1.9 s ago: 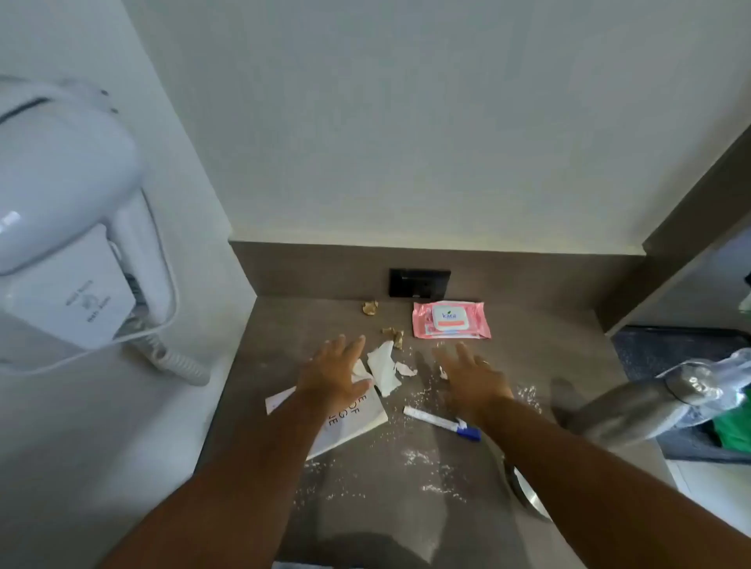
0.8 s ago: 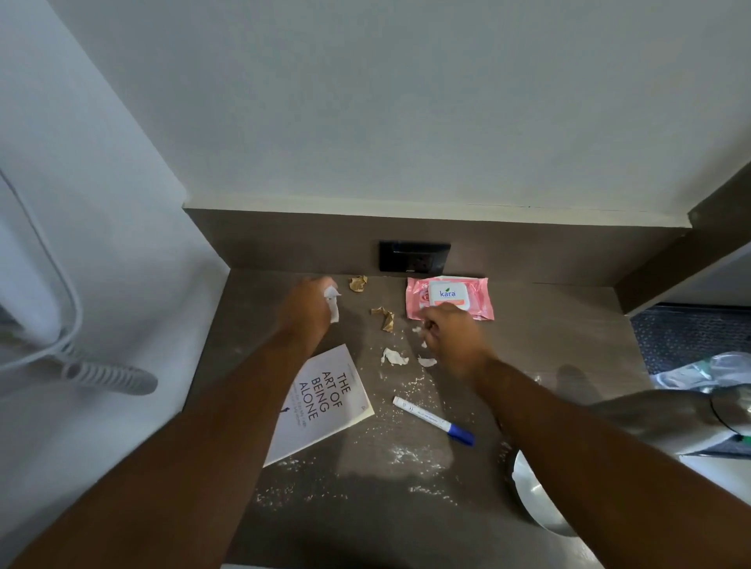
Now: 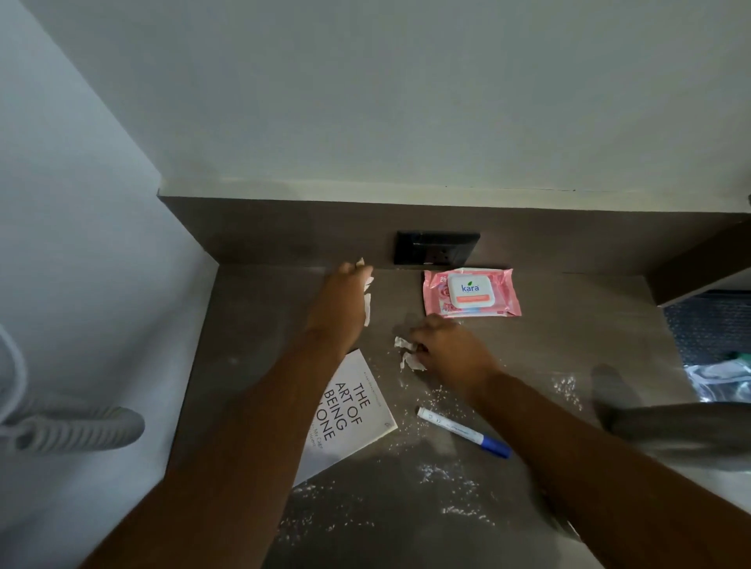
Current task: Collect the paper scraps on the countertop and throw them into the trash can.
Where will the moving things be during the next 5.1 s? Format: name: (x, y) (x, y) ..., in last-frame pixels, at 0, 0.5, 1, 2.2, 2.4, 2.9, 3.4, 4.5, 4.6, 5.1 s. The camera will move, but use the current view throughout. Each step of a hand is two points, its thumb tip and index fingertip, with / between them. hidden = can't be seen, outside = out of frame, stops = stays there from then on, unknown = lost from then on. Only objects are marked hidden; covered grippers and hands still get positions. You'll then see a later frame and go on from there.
white paper scraps: (367, 300) (363, 323) (434, 366) (450, 379) (448, 380) (444, 419) (463, 457) outside outside (565, 516)
brown and white paper scraps: (407, 348) (401, 353) (574, 383) (555, 388) (562, 393) (527, 400) (500, 396) outside outside (592, 513)
left hand: (354, 298)/(363, 271) (356, 340)/(363, 313) (426, 350)/(443, 339) (442, 358)/(459, 359) (442, 359)/(458, 357) (440, 409)/(458, 403) (465, 457)/(472, 441) outside outside (582, 521)/(573, 502)
right hand: (416, 355)/(408, 342) (406, 362)/(400, 356) (577, 390)/(566, 387) (549, 403)/(552, 394) (554, 404)/(560, 397) (539, 413)/(538, 401) (530, 413)/(517, 399) outside outside (627, 543)/(608, 512)

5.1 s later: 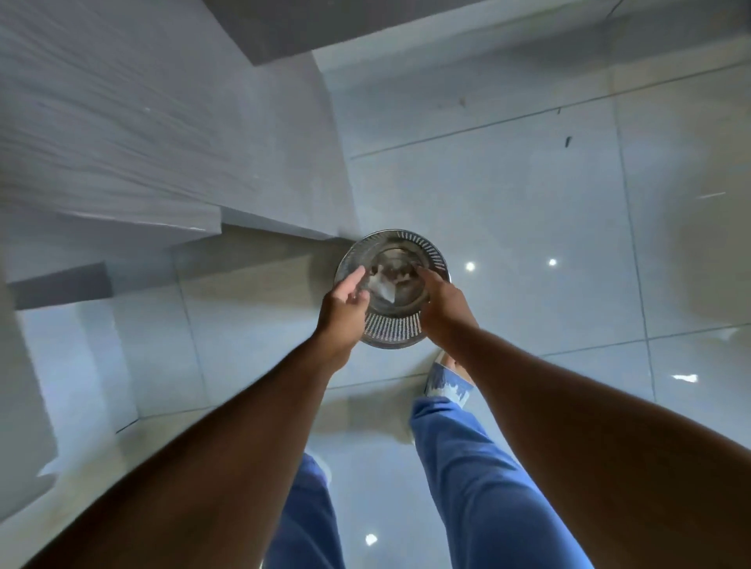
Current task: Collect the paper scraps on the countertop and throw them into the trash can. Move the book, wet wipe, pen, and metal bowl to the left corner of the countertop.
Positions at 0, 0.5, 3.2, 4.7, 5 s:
left hand: (362, 294)/(360, 272) (365, 395)/(368, 347) unknown
right hand: (426, 309)/(415, 274) (441, 420)/(402, 350) unknown

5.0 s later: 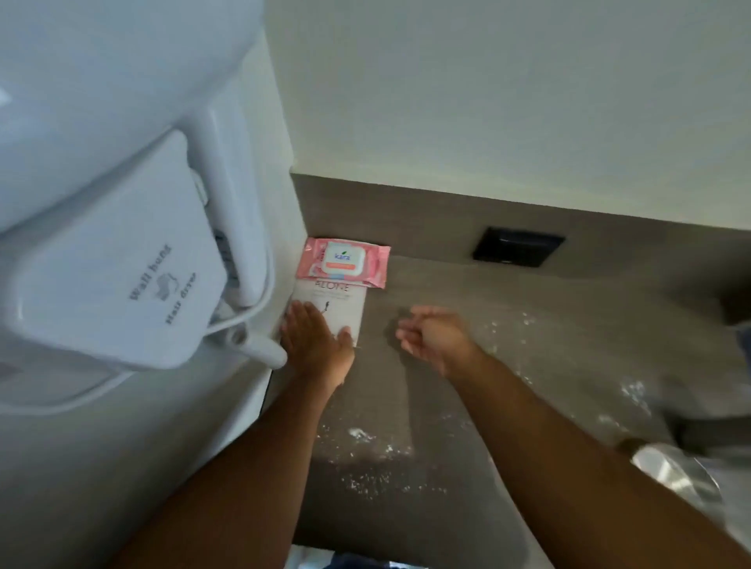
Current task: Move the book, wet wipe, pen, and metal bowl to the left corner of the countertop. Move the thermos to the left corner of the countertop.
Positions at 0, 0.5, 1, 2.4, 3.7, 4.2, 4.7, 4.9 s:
white pen with blue cap: hidden (541, 426) (526, 387) (312, 295) (306, 319) stops
round metal bowl: (678, 479) (734, 530) (675, 468) (329, 257) stops
steel thermos: (716, 434) (716, 434) (716, 434) hidden (741, 395) (451, 230) (404, 225) (404, 222)
left hand: (343, 329)/(302, 304) (524, 413)/(523, 387) (519, 398)/(504, 388) (313, 306)/(303, 310) outside (491, 283)/(454, 241) (435, 260)/(397, 239) (434, 272)/(391, 242)
right hand: (415, 322)/(408, 311) (637, 483)/(642, 466) (626, 479)/(616, 474) (360, 291)/(352, 274) outside (502, 208)/(505, 162) (416, 195)/(411, 166) (438, 209)/(439, 154)

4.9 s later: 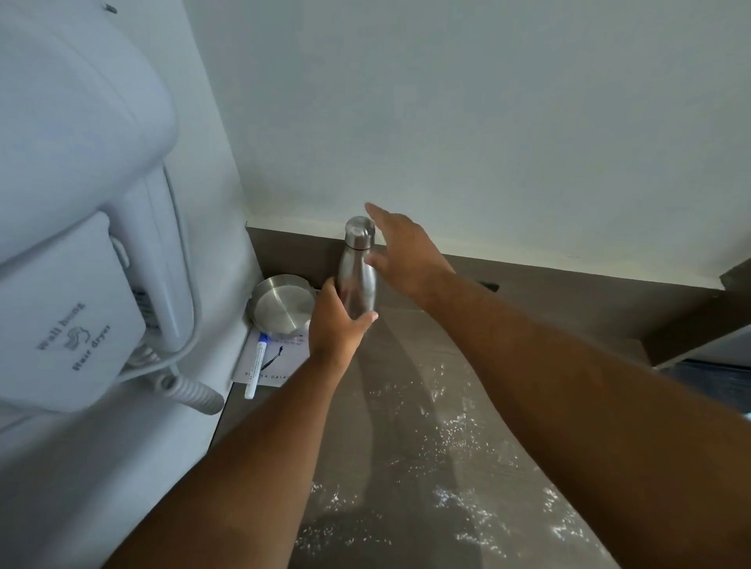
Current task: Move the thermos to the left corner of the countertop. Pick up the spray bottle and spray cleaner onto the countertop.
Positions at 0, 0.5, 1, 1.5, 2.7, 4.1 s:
steel thermos: (357, 270) (364, 290) stops
left hand: (378, 316)/(339, 289) (503, 421)/(469, 379) (632, 419)/(597, 373) (624, 418)/(592, 373) (625, 419)/(596, 373) (330, 516)/(276, 487)
right hand: (373, 260)/(373, 214) (642, 440)/(650, 406) outside outside outside outside

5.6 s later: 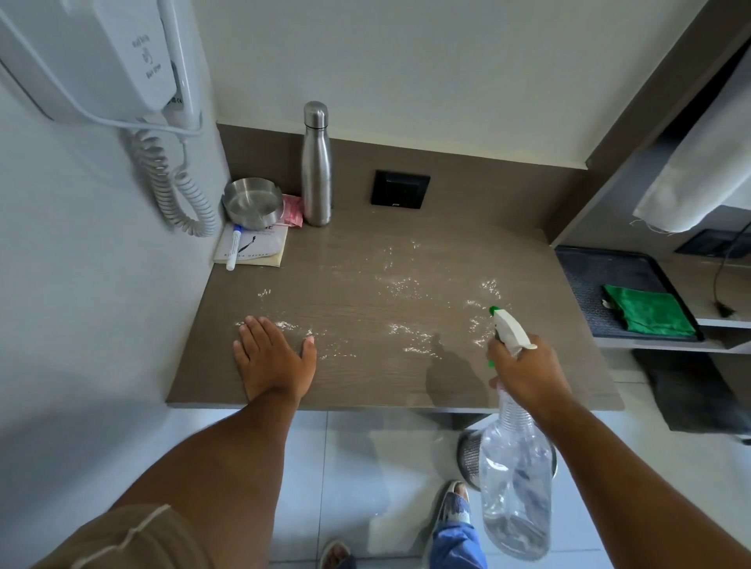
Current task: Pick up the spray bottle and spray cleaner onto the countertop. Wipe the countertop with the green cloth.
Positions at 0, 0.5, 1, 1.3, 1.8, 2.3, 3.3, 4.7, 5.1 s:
clear spray bottle with green and white trigger: (514, 446) (481, 416) (594, 362) (731, 260) (669, 243) (636, 260) stops
green cloth: (649, 311) (649, 311) (649, 311) (649, 311) (649, 311) (649, 311) (701, 301) (537, 301) (499, 310)
left hand: (308, 342)/(259, 325) (309, 344)/(262, 328) (330, 329)/(279, 307) (460, 270)/(426, 239) (533, 251)/(510, 231) (530, 251)/(507, 232) (532, 251)/(508, 232) (450, 246)/(434, 225) (449, 246)/(434, 225)
right hand: (487, 339)/(494, 354) (446, 320)/(452, 334) (618, 270)/(615, 260) outside (679, 204)/(678, 212) (642, 277)/(661, 270) (701, 294)/(712, 290) (521, 295)/(512, 272) (484, 300)/(481, 275)

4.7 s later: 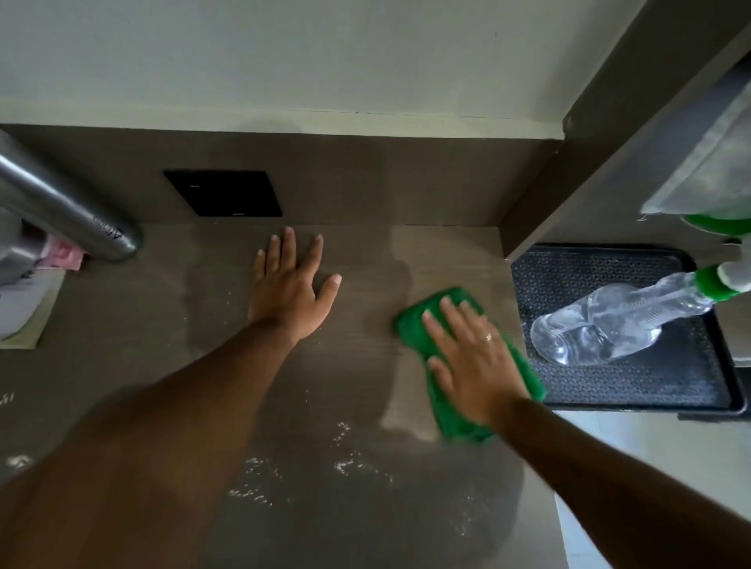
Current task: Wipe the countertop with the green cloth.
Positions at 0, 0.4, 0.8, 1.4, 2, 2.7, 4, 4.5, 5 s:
green cloth: (466, 364) (402, 383) (484, 311) (475, 483) (292, 480) (444, 298) (344, 300) (189, 508) (303, 307)
left hand: (333, 276)/(314, 238) (331, 276)/(315, 238) (334, 274)/(316, 236) (332, 278)/(316, 241) (332, 279)/(316, 241) (332, 276)/(315, 238) outside outside (2, 518)/outside
right hand: (435, 362)/(431, 316) (368, 381)/(372, 332) (461, 293)/(480, 258) (445, 458)/(459, 411) (247, 473)/(262, 420) (409, 292)/(426, 255) (305, 302)/(308, 263) (145, 554)/(123, 502) (257, 315)/(266, 272)

